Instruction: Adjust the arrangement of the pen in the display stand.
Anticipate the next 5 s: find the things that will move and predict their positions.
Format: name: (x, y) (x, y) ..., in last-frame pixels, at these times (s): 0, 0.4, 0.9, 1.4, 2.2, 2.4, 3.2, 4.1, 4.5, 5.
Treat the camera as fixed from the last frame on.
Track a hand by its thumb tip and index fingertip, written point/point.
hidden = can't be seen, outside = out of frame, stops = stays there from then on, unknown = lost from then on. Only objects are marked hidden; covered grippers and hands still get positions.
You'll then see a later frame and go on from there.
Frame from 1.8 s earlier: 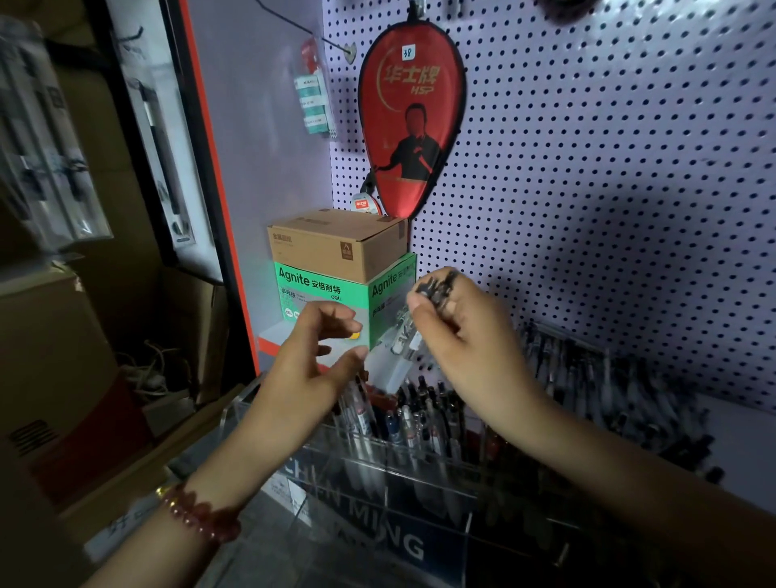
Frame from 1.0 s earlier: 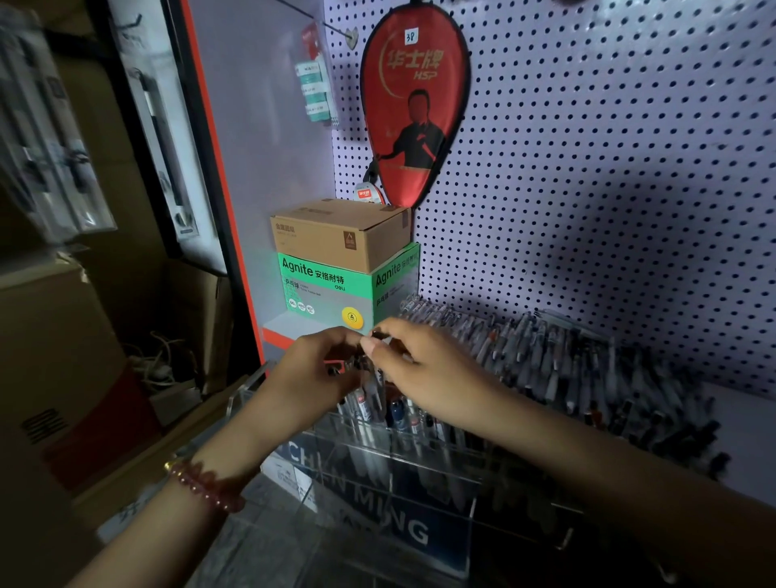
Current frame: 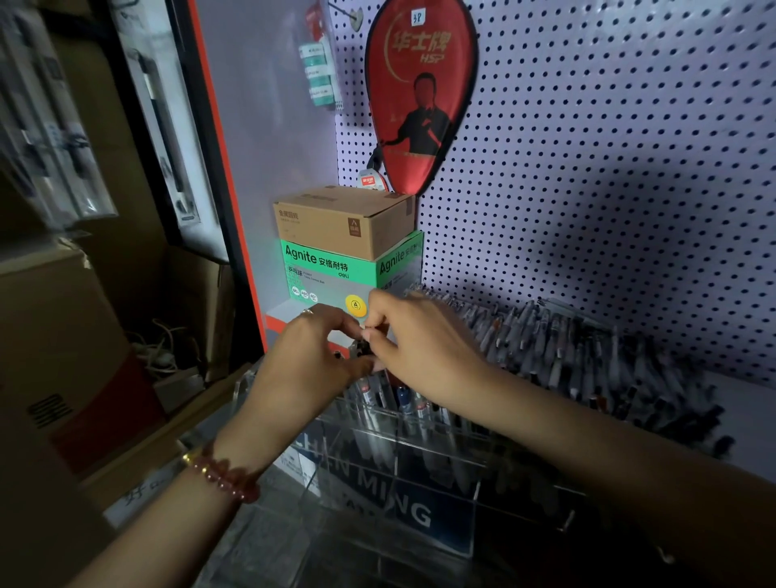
pen with orange top: hidden hidden hidden hidden hidden hidden (380, 272) (339, 264) (310, 261) (335, 278)
clear pen with white grip: hidden hidden hidden hidden hidden hidden hidden hidden (424, 307) (357, 269)
left hand: (381, 358)/(366, 340) (381, 366)/(374, 362) (390, 393)/(336, 318) (390, 392)/(365, 311) (394, 327)/(397, 316) (398, 309)/(410, 306) (378, 257)/(370, 255) (329, 285)/(329, 287) (305, 292)/(312, 291) (310, 274)/(342, 285)
right hand: (365, 324)/(367, 321) (386, 338)/(388, 344) (378, 365)/(381, 338) (376, 389)/(381, 369) (491, 335)/(467, 326) (505, 335)/(474, 337) (382, 276)/(373, 266) (424, 316)/(393, 314) (432, 307)/(413, 302) (368, 282)/(317, 257)

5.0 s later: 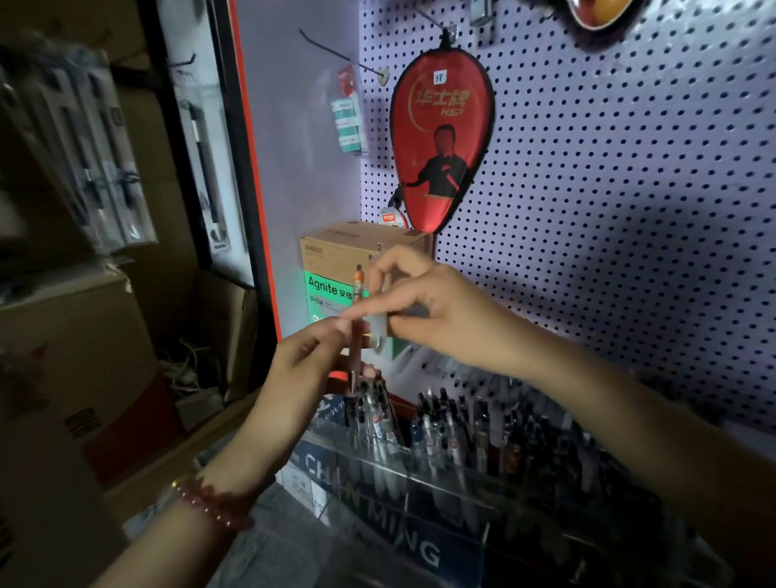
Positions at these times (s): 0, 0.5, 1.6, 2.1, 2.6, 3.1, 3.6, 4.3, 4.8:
pen with orange top: (356, 321) (359, 276) (382, 386) hidden hidden hidden (399, 393) stops
clear pen with white grip: (377, 313) (366, 277) (385, 390) hidden hidden hidden hidden hidden hidden
clear pen with black top: hidden hidden hidden hidden hidden (436, 348) (359, 317) (318, 296) (331, 300)
clear pen with black top: hidden hidden hidden hidden (419, 339) (419, 339) (419, 339) (385, 324) (356, 311)
left hand: (334, 315)/(362, 325) (370, 302)/(370, 309) (410, 404)/(407, 370) (399, 411)/(403, 390) (387, 353)/(400, 354) (375, 348)/(390, 347) (355, 297)/(374, 286) (311, 316)/(333, 308) (329, 295)/(354, 293)
right hand: (386, 325)/(342, 302) (368, 267)/(388, 254) (377, 381)/(381, 383) (386, 377)/(379, 387) (457, 350)/(439, 338) (438, 360)/(428, 355) (370, 336)/(347, 315) (411, 363)/(405, 368) (360, 323)/(340, 299)

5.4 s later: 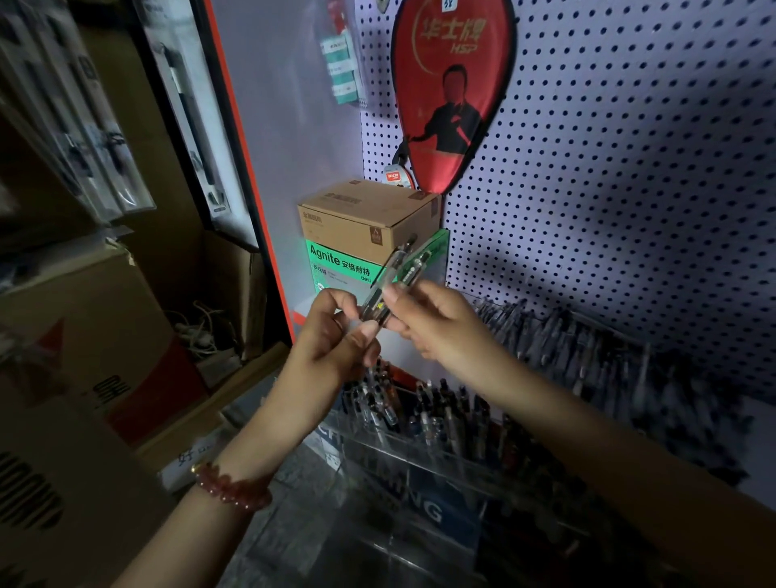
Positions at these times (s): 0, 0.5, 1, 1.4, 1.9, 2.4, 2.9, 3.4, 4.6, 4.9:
clear pen with black top: (382, 285) (404, 302) (396, 362) (388, 390) hidden hidden hidden hidden hidden hidden
clear pen with black top: (399, 289) (411, 304) (406, 371) (397, 393) hidden hidden hidden hidden hidden hidden
left hand: (371, 326)/(355, 322) (399, 351)/(379, 327) (400, 405)/(400, 362) (400, 378)/(398, 349) (365, 370)/(386, 354) (381, 354)/(387, 360) (404, 410)/(372, 335) (399, 397)/(397, 350) (405, 404)/(387, 342) (408, 413)/(396, 370)
right hand: (378, 289)/(382, 309) (400, 281)/(404, 304) (377, 356)/(409, 368) (382, 342)/(388, 351) (365, 368)/(391, 370) (371, 391)/(396, 384) (382, 383)/(404, 379) (386, 397)/(403, 394) (409, 358)/(395, 350) (492, 339)/(474, 339)

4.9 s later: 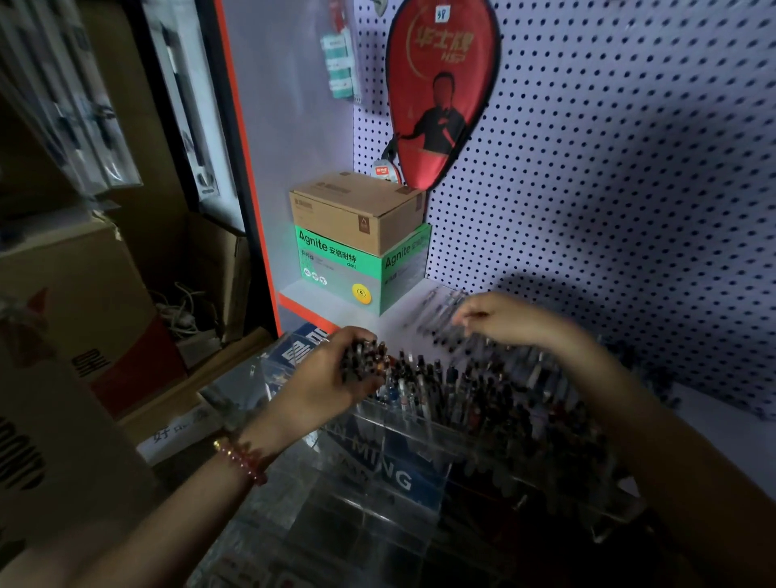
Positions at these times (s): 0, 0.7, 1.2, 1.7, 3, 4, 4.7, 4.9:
clear pen with red accent: hidden hidden hidden (421, 314) (345, 264) (280, 282) (289, 320) (286, 332)
clear gel pen: hidden hidden hidden hidden hidden (286, 284) (296, 324) (292, 334)
left hand: (387, 383)/(377, 345) (357, 323)/(371, 315) (330, 287)/(343, 314) (329, 294)/(346, 317) (340, 284)/(337, 266) (283, 304)/(285, 276) (257, 351)/(280, 331) (280, 349)/(281, 323)
right hand: (464, 322)/(448, 323) (424, 310)/(409, 305) (433, 311)/(425, 315) (422, 315)/(420, 321) (424, 305)/(426, 314) (247, 268)/(274, 287) (275, 307)/(297, 318) (265, 317)/(290, 331)

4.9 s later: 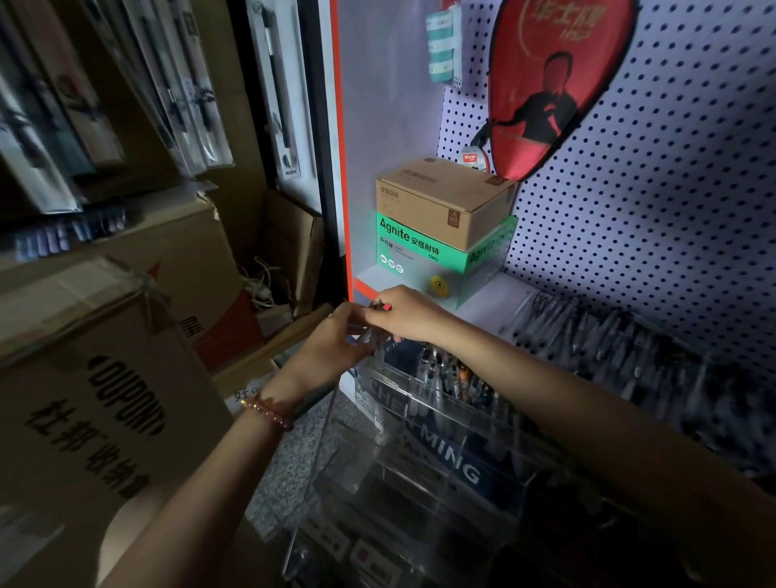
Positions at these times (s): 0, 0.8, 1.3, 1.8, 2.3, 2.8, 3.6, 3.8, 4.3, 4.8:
clear pen with red accent: (376, 325) (378, 340) hidden hidden hidden hidden hidden hidden hidden hidden
clear gel pen: (382, 327) (385, 346) hidden hidden hidden hidden hidden hidden hidden hidden
translucent white pen: hidden hidden hidden (498, 261) (464, 277) (436, 282) (394, 270) (401, 278) (396, 316) (391, 326)
clear pen with dark top: hidden hidden hidden hidden hidden (507, 281) (402, 272) (409, 278) (402, 316) (396, 326)
left hand: (371, 341)/(373, 316) (373, 322)/(377, 315) (388, 320)/(388, 291) (464, 257)/(475, 247) (472, 271)/(484, 265) (441, 268)/(456, 266) (396, 301)/(378, 250) (408, 305)/(383, 252) (379, 327)/(387, 314) (373, 320)/(387, 307)
right hand: (358, 309)/(378, 323) (466, 285)/(457, 290) (523, 332)/(504, 332) (502, 277)/(504, 274) (509, 316)/(504, 306) (501, 292)/(501, 295) (373, 265)/(386, 264) (406, 249)/(405, 272) (388, 311)/(395, 316) (387, 337)/(400, 333)

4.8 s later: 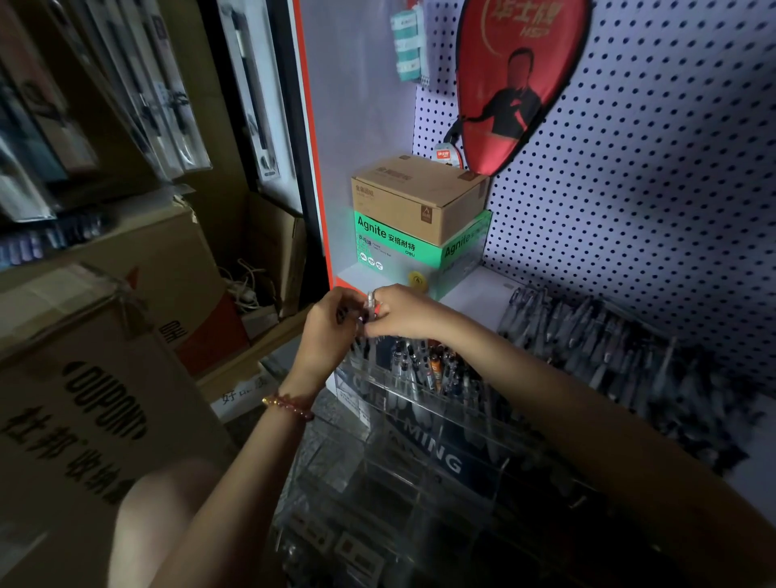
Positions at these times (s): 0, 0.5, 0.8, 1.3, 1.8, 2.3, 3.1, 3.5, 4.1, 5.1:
clear pen with dark top: (371, 321) (367, 332) (374, 338) (370, 341) hidden hidden hidden hidden hidden hidden
small bunch of clear gel pens: hidden hidden hidden hidden (492, 306) (508, 282) (378, 251) (398, 286) (387, 340) (375, 334)
left hand: (349, 316)/(361, 303) (365, 318)/(367, 303) (361, 320)/(372, 308) (359, 320)/(368, 312) (353, 288)/(360, 289) (430, 267)/(441, 270) (393, 264)/(414, 259) (396, 318)/(399, 321) (360, 343)/(339, 311) (369, 332)/(366, 311)
right hand: (362, 332)/(374, 327) (374, 324)/(370, 333) (452, 273)/(442, 276) (496, 332)/(496, 328) (497, 335)/(507, 324) (507, 302)/(512, 309) (404, 302)/(408, 304) (400, 261)/(418, 291) (378, 311)/(398, 319) (401, 317)/(375, 310)

